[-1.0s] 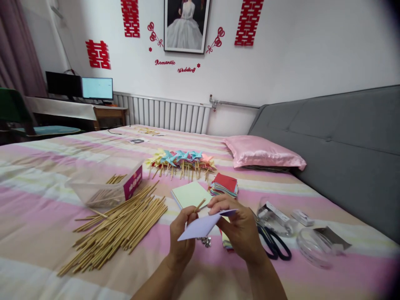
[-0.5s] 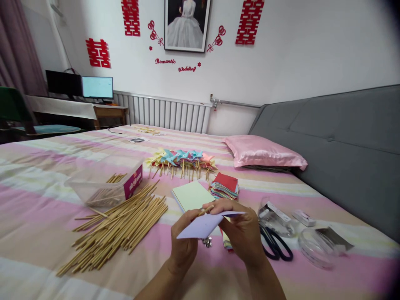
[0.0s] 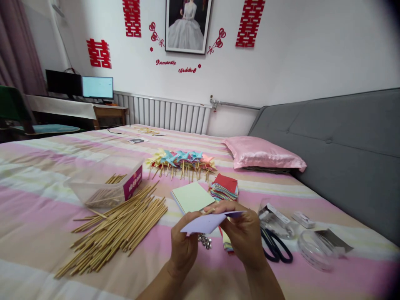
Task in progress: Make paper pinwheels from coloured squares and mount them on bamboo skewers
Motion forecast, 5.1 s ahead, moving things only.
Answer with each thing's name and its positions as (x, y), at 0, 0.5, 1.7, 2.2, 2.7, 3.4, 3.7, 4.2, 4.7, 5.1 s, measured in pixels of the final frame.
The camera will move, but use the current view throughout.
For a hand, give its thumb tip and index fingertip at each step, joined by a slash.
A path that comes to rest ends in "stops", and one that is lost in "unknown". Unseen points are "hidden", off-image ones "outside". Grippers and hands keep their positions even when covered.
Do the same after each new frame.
purple paper pinwheel: (209, 221) (208, 224) (212, 221) (213, 225) (211, 220) (216, 212) (212, 196) (214, 199) (203, 191) (209, 193)
bamboo skewer: (207, 210) (206, 210) (202, 213) (204, 216) (204, 215) (203, 213) (203, 213) (205, 213) (197, 209) (200, 210)
left hand: (199, 223)/(204, 216) (198, 225)/(203, 215) (198, 224)/(203, 214) (198, 227)/(205, 217) (194, 225)/(201, 214) (196, 224)/(204, 217) (203, 214)/(208, 217) (203, 216)/(208, 220) (196, 214)/(201, 215) (198, 215)/(203, 216)
right hand: (215, 215)/(214, 214) (212, 217)/(213, 216) (215, 215)/(215, 215) (219, 216)/(220, 218) (216, 217)/(216, 218) (215, 210)/(214, 209) (215, 200)/(215, 191) (234, 195)/(232, 181) (214, 205)/(210, 199) (226, 197)/(235, 179)

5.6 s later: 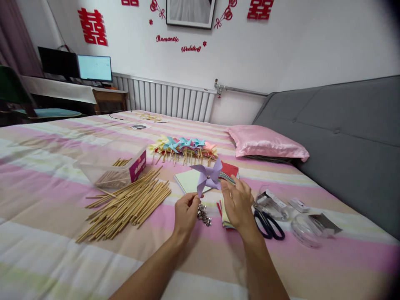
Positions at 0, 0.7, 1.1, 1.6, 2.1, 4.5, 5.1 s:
purple paper pinwheel: (212, 180) (215, 183) (214, 182) (221, 187) (223, 188) hidden (163, 143)
bamboo skewer: (203, 194) (205, 195) (203, 194) (208, 198) (210, 198) hidden (161, 152)
right hand: (222, 183)/(220, 180) (228, 181)/(227, 172) (228, 180)/(227, 172) (221, 188)/(225, 184) (222, 188)/(224, 190) (221, 187)/(226, 175) (219, 188)/(223, 177)

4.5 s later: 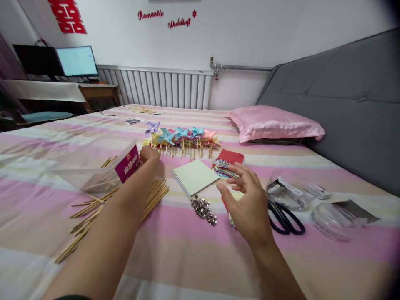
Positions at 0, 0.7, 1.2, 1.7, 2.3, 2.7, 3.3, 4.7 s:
handful of metal thumbtacks: (202, 208) (202, 208) (202, 208) (198, 207) (208, 201) (214, 197) (308, 176) hidden
right hand: (223, 183)/(228, 167) (221, 184)/(224, 170) (224, 187)/(224, 175) (190, 213)/(196, 195) (195, 205)/(194, 204) (207, 179)/(207, 178) (298, 154)/(287, 156) (371, 178)/(344, 184)

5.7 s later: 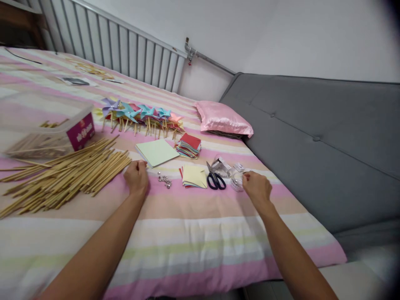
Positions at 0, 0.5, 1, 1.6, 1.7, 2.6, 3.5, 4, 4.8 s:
slit yellow paper square: (194, 176) (194, 176) (194, 176) (190, 175) (190, 175) (195, 159) (160, 158) (168, 165) (160, 153)
left hand: (141, 162)/(148, 164) (160, 174)/(161, 174) (163, 170)/(164, 173) (164, 156)/(163, 159) (163, 157)/(162, 161) (168, 158)/(167, 164) (161, 156)/(164, 156) (168, 159)/(170, 165) (148, 144)/(167, 155)
right hand: (246, 178)/(245, 177) (185, 160)/(181, 156) (193, 170)/(192, 163) (191, 187)/(191, 173) (191, 187)/(191, 174) (204, 156)/(201, 159) (176, 163)/(168, 163) (172, 158)/(173, 155) (174, 158)/(175, 157)

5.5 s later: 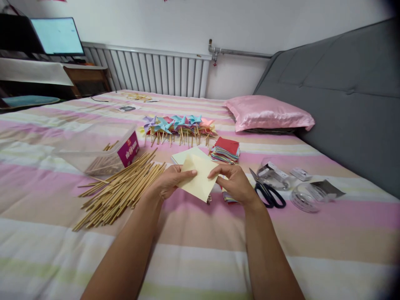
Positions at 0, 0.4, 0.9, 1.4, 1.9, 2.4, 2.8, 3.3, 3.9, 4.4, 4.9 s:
slit yellow paper square: (200, 175) (199, 174) (200, 175) (202, 177) (202, 178) (202, 178) (203, 174) (203, 173) (192, 165) (192, 165) (194, 162)
left hand: (198, 173)/(200, 172) (198, 172)/(199, 172) (201, 171)/(202, 176) (203, 173)/(203, 180) (205, 179)/(205, 179) (206, 179)/(206, 175) (205, 175)/(206, 165) (205, 173)/(205, 167) (192, 164)/(190, 159) (194, 166)/(193, 160) (197, 165)/(196, 162)
right hand: (212, 178)/(208, 179) (206, 187)/(203, 186) (205, 179)/(205, 185) (207, 177)/(209, 184) (208, 178)/(210, 185) (207, 177)/(209, 178) (209, 172)/(216, 148) (213, 164)/(217, 153) (211, 168)/(210, 164) (199, 179)/(197, 177) (204, 167)/(203, 170)

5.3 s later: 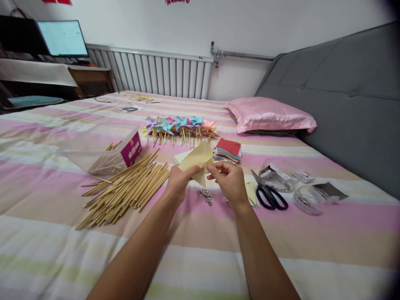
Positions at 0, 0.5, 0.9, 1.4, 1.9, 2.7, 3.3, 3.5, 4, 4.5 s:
slit yellow paper square: (200, 163) (201, 162) (201, 164) (206, 166) (206, 181) (203, 178) (199, 170) (195, 167) (192, 162) (194, 163)
left hand: (204, 166)/(202, 160) (206, 166)/(202, 163) (205, 166)/(202, 162) (209, 168)/(207, 163) (210, 176)/(210, 176) (206, 176)/(205, 170) (200, 169)/(199, 162) (195, 165)/(194, 160) (192, 162)/(190, 157) (196, 164)/(194, 161)
right hand: (208, 165)/(209, 170) (208, 165)/(210, 170) (206, 165)/(218, 163) (211, 163)/(225, 151) (208, 175)/(214, 160) (209, 172)/(214, 159) (221, 161)/(225, 151) (209, 172)/(207, 167) (204, 183)/(195, 169) (199, 174)/(197, 174)

